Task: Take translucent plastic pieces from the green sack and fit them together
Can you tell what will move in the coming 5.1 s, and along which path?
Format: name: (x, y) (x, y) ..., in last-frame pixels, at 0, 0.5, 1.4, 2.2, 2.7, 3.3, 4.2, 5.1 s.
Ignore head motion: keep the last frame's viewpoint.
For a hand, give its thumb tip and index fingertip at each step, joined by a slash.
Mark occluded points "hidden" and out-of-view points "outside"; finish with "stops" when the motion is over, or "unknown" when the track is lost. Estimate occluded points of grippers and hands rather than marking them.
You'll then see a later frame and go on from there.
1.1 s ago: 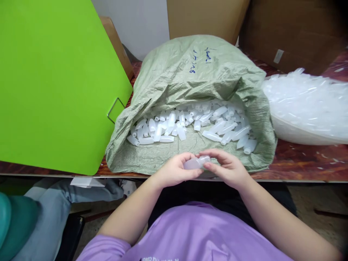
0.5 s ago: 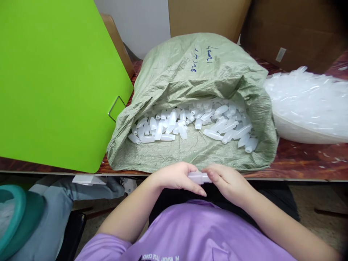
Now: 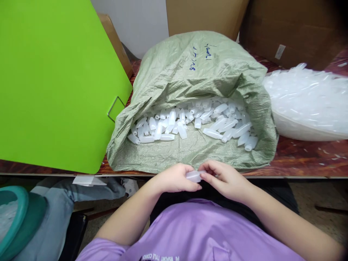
translucent plastic tube piece: (193, 176) (193, 188) hidden hidden hidden hidden hidden hidden
translucent plastic tube piece: (183, 131) (183, 131) hidden (202, 180) (191, 175) (194, 173) (196, 193) hidden
left hand: (201, 190)/(194, 184) (201, 206)/(192, 194) (185, 136)/(180, 129) (194, 186)/(195, 184) (191, 187)/(191, 183) (191, 183)/(191, 181) (195, 208)/(190, 201) (170, 141)/(172, 138)
right hand: (201, 175)/(200, 175) (202, 153)/(201, 154) (199, 128)/(199, 124) (202, 168)/(204, 176) (208, 182)/(196, 178) (202, 176)/(198, 172) (195, 197)/(205, 197) (186, 135)/(185, 131)

